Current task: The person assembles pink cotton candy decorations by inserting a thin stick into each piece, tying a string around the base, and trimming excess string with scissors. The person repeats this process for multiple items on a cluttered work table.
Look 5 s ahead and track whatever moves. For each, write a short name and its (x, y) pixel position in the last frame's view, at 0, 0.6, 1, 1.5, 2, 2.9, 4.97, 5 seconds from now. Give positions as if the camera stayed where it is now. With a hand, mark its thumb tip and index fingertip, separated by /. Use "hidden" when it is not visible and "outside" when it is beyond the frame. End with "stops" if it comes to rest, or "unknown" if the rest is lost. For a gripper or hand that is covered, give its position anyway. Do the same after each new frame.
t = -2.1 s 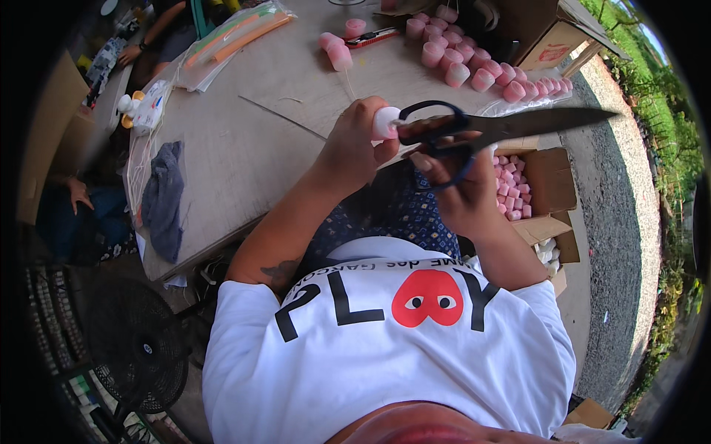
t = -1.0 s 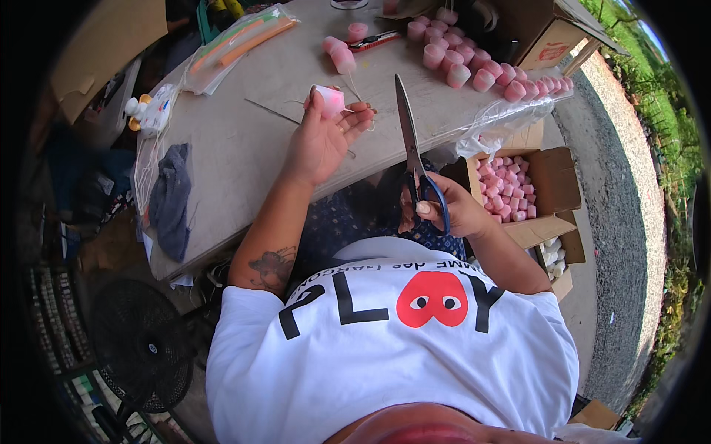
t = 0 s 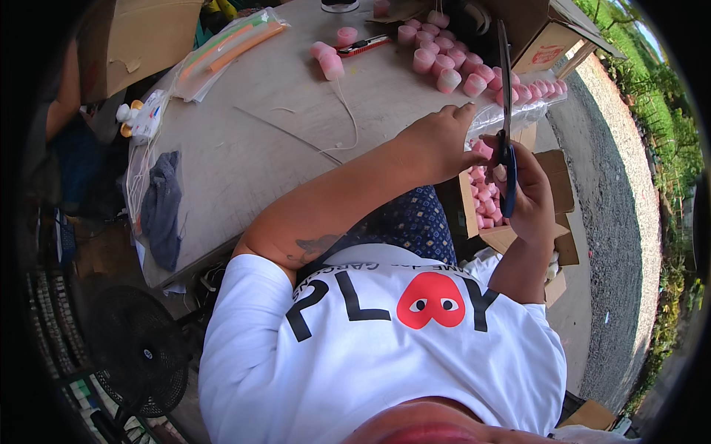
large scissors with dark blue handles: (507, 135) (417, 95) stops
small pink and white candle: (331, 65) (331, 65) (331, 65) (332, 78) (356, 89) (372, 84) (370, 93) (370, 93)
small pink candle: (321, 51) (321, 51) (321, 51) (322, 60) (345, 69) (353, 65) (361, 69) (361, 69)
white wick string: (352, 120) (352, 120) (352, 120) (359, 124) (383, 134) (400, 138) (384, 146) (384, 146)
left hand: (470, 163)/(455, 127) (340, 184)/(337, 164) (327, 177)/(325, 170) (349, 147)/(356, 116) (382, 154)/(383, 142) (391, 143)/(400, 129) (383, 141)/(379, 146) (383, 140)/(378, 146)
right hand: (490, 167)/(489, 141) (415, 128)/(419, 104) (358, 173)/(342, 152) (380, 167)/(368, 155) (390, 160)/(388, 150) (404, 157)/(401, 147) (393, 153)/(384, 150) (392, 154)/(385, 150)

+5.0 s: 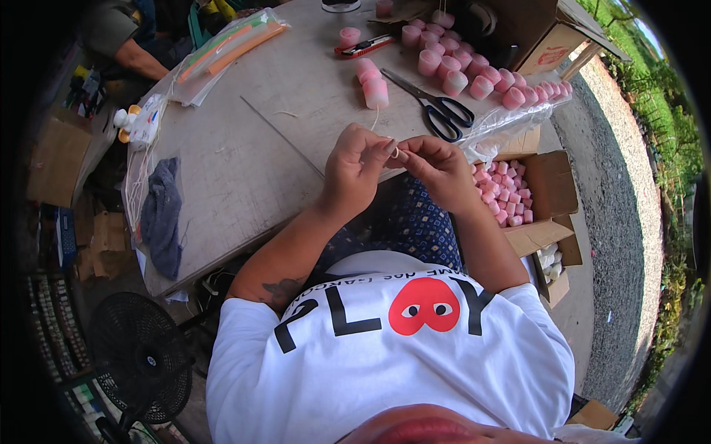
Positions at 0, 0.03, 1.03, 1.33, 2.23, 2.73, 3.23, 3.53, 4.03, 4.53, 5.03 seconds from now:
large scissors with dark blue handles: (425, 99) (425, 99) (425, 99) (425, 99) (425, 99) (423, 90) (438, 114) (585, 135) (517, 130) (549, 154) (418, 178)
small pink and white candle: (375, 93) (376, 93) (375, 90) (375, 90) (349, 97) (337, 106) (368, 121) (378, 126) (378, 124) (378, 120) (338, 97)
white wick string: (391, 148) (391, 148) (381, 127) (379, 127) (353, 79) (347, 87) (349, 97) (351, 103) (367, 100) stops
left hand: (390, 143)/(386, 149) (390, 143)/(385, 148) (392, 144)/(382, 153) (389, 144)/(377, 153) (358, 117)/(357, 80) (356, 124)/(335, 86) (374, 138)/(369, 106) (386, 142)/(377, 110) (391, 142)/(379, 108) (387, 136)/(379, 105) (330, 93)/(348, 87)
right hand: (400, 156)/(391, 152) (400, 156)/(392, 152) (402, 162)/(399, 151) (411, 165)/(408, 154) (364, 111)/(358, 88) (398, 91)/(398, 77) (461, 138)/(467, 121) (524, 139)/(539, 106) (462, 153)/(477, 120) (459, 153)/(473, 118) (449, 218)/(408, 208)

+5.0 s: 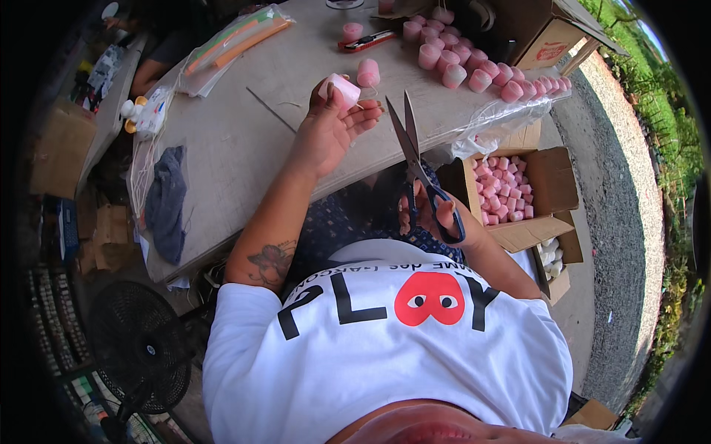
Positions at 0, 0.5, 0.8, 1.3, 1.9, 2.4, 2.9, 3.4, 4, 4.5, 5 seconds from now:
large scissors with dark blue handles: (416, 166) (395, 166) (525, 138) (454, 117) (437, 102) stops
small pink and white candle: (340, 92) (335, 97) (406, 167) hidden hidden hidden hidden hidden hidden hidden hidden
small pink and white candle: (453, 75) (453, 75) (453, 75) (453, 75) (453, 75) (441, 96) (419, 168) (400, 181) (407, 171) (403, 114) (403, 114)
white wick string: (370, 94) (366, 103) (354, 112) (354, 112) (354, 112) (374, 115) (373, 121) (377, 129) (369, 124) (354, 125) (368, 128)
left hand: (332, 87)/(350, 81) (333, 94)/(348, 90) (419, 181)/(406, 152) (347, 159)/(344, 132) (322, 149)/(322, 138) (379, 151)/(391, 137) (380, 148)/(376, 128) (384, 159)/(373, 127) (379, 155)/(371, 127) (341, 178)/(343, 167) (341, 170)/(348, 156)
right hand: (446, 206)/(407, 198) (404, 179)/(387, 193) (510, 171)/(497, 143) (461, 137)/(474, 126) (455, 105)/(468, 89) (441, 104)/(454, 75) (415, 182)/(423, 135) (399, 197)/(407, 151) (403, 181)/(417, 139) (361, 164)/(345, 138) (354, 168)/(350, 157)

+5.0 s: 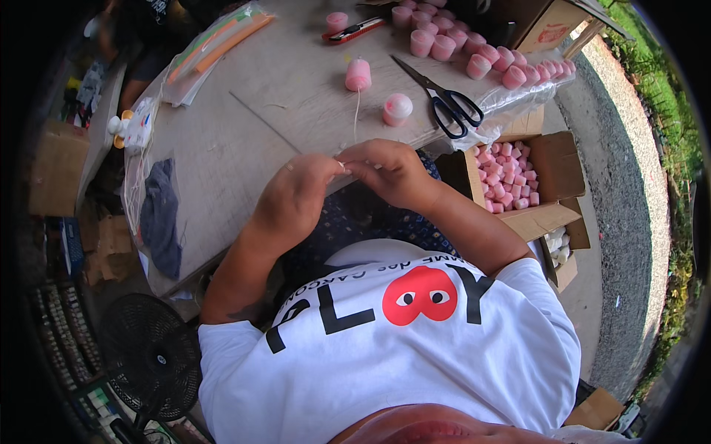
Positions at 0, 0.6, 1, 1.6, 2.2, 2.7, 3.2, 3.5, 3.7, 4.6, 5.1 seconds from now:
small pink and white candle: (397, 109) (397, 109) (397, 109) (339, 101) (247, 143) (270, 154) (272, 154) (279, 160) (300, 178) (296, 179) (293, 179)
red utility knife: (353, 31) (353, 31) (353, 31) (353, 31) (353, 31) (378, 16) (376, 25) (349, 141) (369, 164) (358, 166) (354, 162)
white wick string: (355, 132) (361, 130) (366, 115) (370, 118) (355, 129) stops
left hand: (331, 177)/(337, 161) (334, 162)/(333, 152) (356, 127)/(360, 92) (334, 99)/(344, 77) (225, 138)/(248, 119) (286, 166)/(265, 130) (286, 165)/(266, 130) (287, 172)/(274, 138) (308, 193)/(298, 155) (308, 196)/(293, 159) (302, 196)/(290, 159)
right hand: (346, 172)/(341, 161) (350, 165)/(348, 156) (350, 163)/(344, 154) (366, 156)/(360, 144) (360, 40)/(365, 31) (346, 27)/(376, 10) (362, 26)/(373, 28) (368, 167)/(348, 152) (388, 195)/(375, 174) (373, 190)/(370, 165) (368, 192)/(366, 168)

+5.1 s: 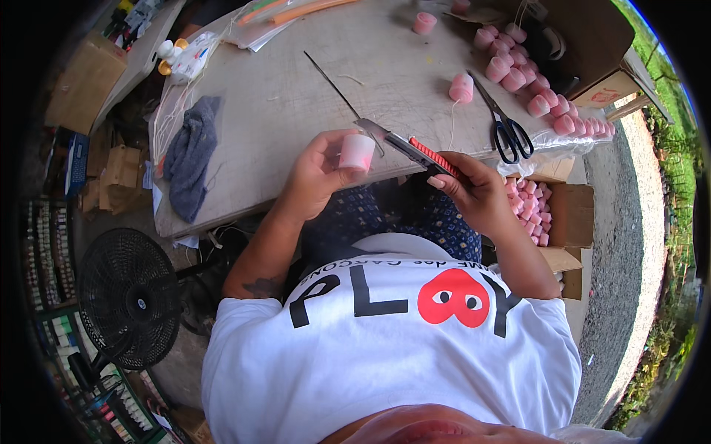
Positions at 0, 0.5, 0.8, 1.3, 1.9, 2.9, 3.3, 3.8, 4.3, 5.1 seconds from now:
small pink and white candle: (357, 153) (352, 154) (348, 154) (344, 149) (337, 151) (382, 146) (379, 127) (374, 139) (369, 148) (370, 129)
red utility knife: (422, 155) (412, 172) (412, 169) (416, 152) (412, 110) (362, 78) stops
white wick string: (453, 128) (453, 128) (453, 128) (453, 128) (453, 128) (447, 153) (453, 113) (431, 105) (408, 131) (412, 137)
left hand: (361, 172)/(357, 133) (349, 164)/(348, 133) (345, 162)/(348, 132) (338, 161)/(343, 133) (332, 160)/(332, 132) (387, 166)/(378, 109) (381, 146)/(376, 93) (381, 159)/(390, 119) (373, 167)/(392, 130) (371, 150)/(382, 109)
right hand: (428, 187)/(429, 164) (421, 191)/(420, 170) (422, 185)/(422, 166) (422, 185)/(421, 166) (417, 130)/(422, 112) (454, 167)/(446, 154) (447, 117)/(444, 100) (436, 106)/(431, 91) (414, 128)/(405, 113) (420, 131)/(416, 124)

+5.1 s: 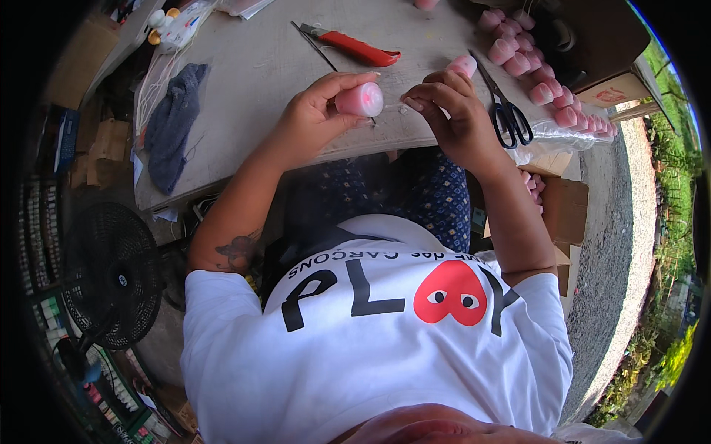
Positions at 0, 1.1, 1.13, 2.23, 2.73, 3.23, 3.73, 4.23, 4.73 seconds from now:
small pink and white candle: (360, 100) (366, 103) (367, 101) (380, 90) (383, 91) (390, 89) (402, 85) (440, 98) (450, 114)
white wick string: (404, 107) (405, 103) (406, 101) (422, 94) (422, 95) (423, 90) (430, 91) (457, 84) (466, 125)
left hand: (359, 122)/(374, 80) (369, 125)/(379, 82) (369, 125)/(379, 82) (378, 112)/(390, 70) (382, 113)/(394, 73) (389, 110)/(393, 60) (398, 105)/(393, 63) (434, 113)/(439, 43) (444, 123)/(463, 95)
right hand: (414, 105)/(410, 97) (412, 106)/(411, 97) (412, 105)/(411, 96) (418, 101)/(419, 88) (421, 100)/(423, 89) (423, 99)/(424, 89) (431, 97)/(430, 89) (444, 115)/(447, 98) (490, 136)/(487, 135)

